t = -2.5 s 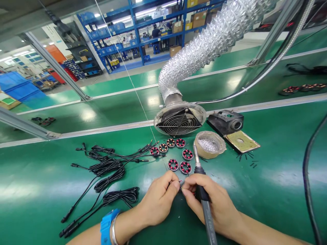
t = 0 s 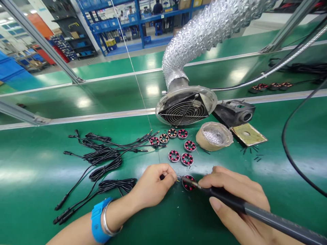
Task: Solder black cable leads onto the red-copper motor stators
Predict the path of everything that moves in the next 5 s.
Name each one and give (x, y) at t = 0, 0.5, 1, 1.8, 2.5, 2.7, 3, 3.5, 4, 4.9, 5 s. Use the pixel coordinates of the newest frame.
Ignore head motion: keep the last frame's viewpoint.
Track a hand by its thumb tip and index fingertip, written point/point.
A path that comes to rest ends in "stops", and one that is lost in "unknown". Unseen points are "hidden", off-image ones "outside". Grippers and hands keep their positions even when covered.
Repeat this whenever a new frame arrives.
black and grey soldering iron: (232, 201) (226, 213) (227, 212) (227, 220) (228, 219) (226, 215) (220, 192) (209, 194) (206, 191) (251, 206) (257, 206)
red-copper motor stator: (189, 182) (189, 182) (189, 182) (189, 182) (189, 182) (189, 182) (189, 182) (190, 183) (191, 184) (196, 182) (196, 182)
thin silver solder wire: (149, 122) (150, 124) (150, 124) (150, 124) (150, 124) (150, 125) (150, 124) (149, 124) (146, 124) (142, 125) (143, 125)
left hand: (175, 175)/(172, 183) (176, 176)/(174, 183) (175, 176)/(174, 184) (175, 176)/(174, 183) (175, 176)/(174, 184) (175, 176)/(174, 185) (177, 175)/(174, 185) (177, 176)/(176, 184) (182, 178)/(175, 185) (182, 175)/(175, 184) (181, 175)/(175, 184)
right hand: (213, 194)/(202, 192) (212, 204)/(199, 199) (213, 204)/(201, 199) (216, 208)/(201, 205) (216, 208)/(201, 203) (217, 204)/(202, 199) (203, 180)/(190, 175) (192, 180)/(183, 181) (191, 183)/(185, 180) (222, 191)/(206, 176) (230, 198)/(212, 186)

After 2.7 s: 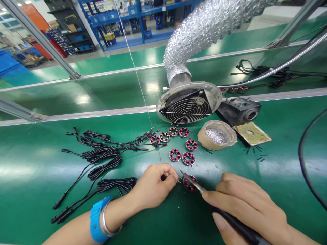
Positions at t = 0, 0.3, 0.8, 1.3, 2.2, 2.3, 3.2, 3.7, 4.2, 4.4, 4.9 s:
black and grey soldering iron: (231, 220) (224, 195) (212, 196) (209, 193) (259, 211) (265, 211) (258, 217) (237, 199) (213, 202) (213, 203) (213, 194)
red-copper motor stator: (190, 183) (190, 183) (191, 184) (193, 185) (199, 183) (199, 183) (199, 183) (198, 183) hidden hidden hidden
thin silver solder wire: (151, 122) (151, 122) (149, 122) (146, 122) (142, 123) (143, 123) (144, 124) (143, 124) (147, 124) stops
left hand: (176, 176)/(175, 185) (178, 175)/(174, 185) (178, 176)/(177, 185) (184, 178)/(176, 185) (183, 175)/(175, 184) (182, 175)/(176, 184) (182, 175)/(176, 184) (181, 175)/(177, 185) (181, 179)/(178, 187) (187, 179)/(179, 189) (189, 180)/(175, 188)
right hand: (221, 207)/(205, 202) (206, 181)/(193, 177) (194, 181)/(185, 182) (193, 184)/(187, 181) (227, 193)/(210, 178) (235, 201)/(216, 188) (232, 208)/(218, 200) (212, 183)/(202, 177) (199, 186)/(187, 185) (196, 187)/(187, 187) (196, 182)/(187, 177)

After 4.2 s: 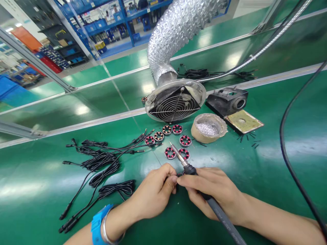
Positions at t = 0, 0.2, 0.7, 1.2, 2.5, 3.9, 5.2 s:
black and grey soldering iron: (205, 194) (205, 195) (204, 186) (240, 202) (253, 172) (203, 195) (198, 182)
red-copper motor stator: hidden hidden hidden (190, 178) (190, 178) (180, 195) (214, 229)
red-copper motor stator: (184, 154) (184, 154) (184, 154) (184, 154) (184, 154) (184, 154) (182, 173)
bundled black cable: (117, 189) (116, 189) (115, 189) (117, 189) (117, 189) (118, 192) (110, 193)
left hand: (176, 175)/(174, 184) (181, 175)/(175, 186) (183, 176)/(171, 185) (184, 174)/(172, 183) (183, 175)/(173, 183) (180, 205)/(188, 200) (173, 164)/(162, 169)
right hand: (192, 181)/(180, 181) (189, 182)/(179, 183) (190, 177)/(179, 173) (217, 191)/(199, 174) (227, 155)/(217, 141) (190, 176)/(183, 183) (190, 178)/(179, 169)

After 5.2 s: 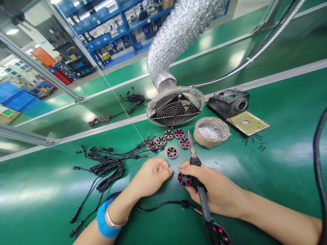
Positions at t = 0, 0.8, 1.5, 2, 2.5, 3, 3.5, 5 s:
black and grey soldering iron: (201, 187) (203, 187) (209, 185) (205, 186) (202, 191) (206, 184) (215, 179) (218, 185)
red-copper motor stator: (185, 178) (187, 177) (189, 176) (188, 179) (189, 184) (192, 178) (194, 176) (194, 176)
bundled black cable: (110, 179) (110, 179) (110, 179) (110, 179) (110, 179) (110, 179) (118, 185) (121, 184)
thin silver solder wire: (138, 131) (152, 129) (144, 129) (159, 128) (148, 129) (148, 127) (161, 121) (153, 124)
left hand: (175, 169)/(165, 174) (184, 170)/(172, 179) (187, 179)/(174, 182) (178, 179)/(172, 184) (186, 181)/(174, 180) (155, 158)/(155, 152) (169, 178)/(168, 178) (185, 178)/(185, 197)
right hand: (193, 183)/(181, 173) (194, 180)/(183, 171) (193, 178)/(189, 173) (196, 182)/(186, 172) (197, 188)/(182, 179) (202, 182)/(185, 172) (195, 169)/(194, 161) (195, 180)/(191, 169)

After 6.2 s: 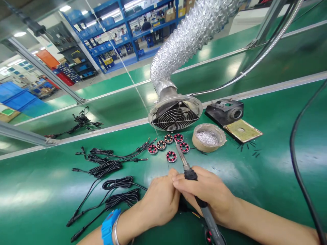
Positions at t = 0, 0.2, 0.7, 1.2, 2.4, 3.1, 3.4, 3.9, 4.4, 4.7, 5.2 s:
black and grey soldering iron: (201, 201) (206, 188) (206, 185) (242, 192) (240, 201) (208, 195) (206, 199) (228, 198) (238, 204) stops
thin silver solder wire: (154, 128) (158, 129) (142, 132) (143, 134) (144, 134) (141, 134) stops
left hand: (180, 181)/(180, 188) (179, 179)/(179, 187) (184, 174)/(180, 185) (182, 174)/(177, 185) (182, 176)/(177, 187) (181, 180)/(178, 190) (184, 176)/(179, 188) (182, 178)/(177, 188) stops
right hand: (187, 186)/(176, 187) (190, 175)/(181, 172) (187, 173)/(181, 170) (219, 185)/(207, 178) (220, 193)/(207, 190) (191, 181)/(180, 183) (191, 184)/(179, 184) (208, 185)/(192, 174) (220, 200)/(205, 195) stops

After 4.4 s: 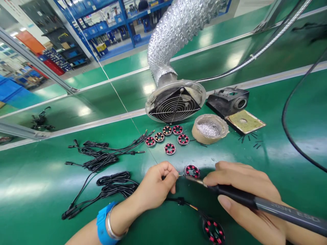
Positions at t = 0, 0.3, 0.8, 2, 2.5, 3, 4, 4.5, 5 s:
black and grey soldering iron: (243, 198) (242, 199) (243, 201) (245, 205) (226, 198) (212, 192) (214, 203) (210, 187) (213, 185)
left hand: (178, 172)/(175, 180) (178, 171)/(175, 180) (180, 172)/(175, 180) (181, 171)/(176, 181) (181, 169)/(176, 181) (176, 175)/(178, 182) (187, 177)/(180, 184) (186, 171)/(177, 185) (184, 169)/(174, 179)

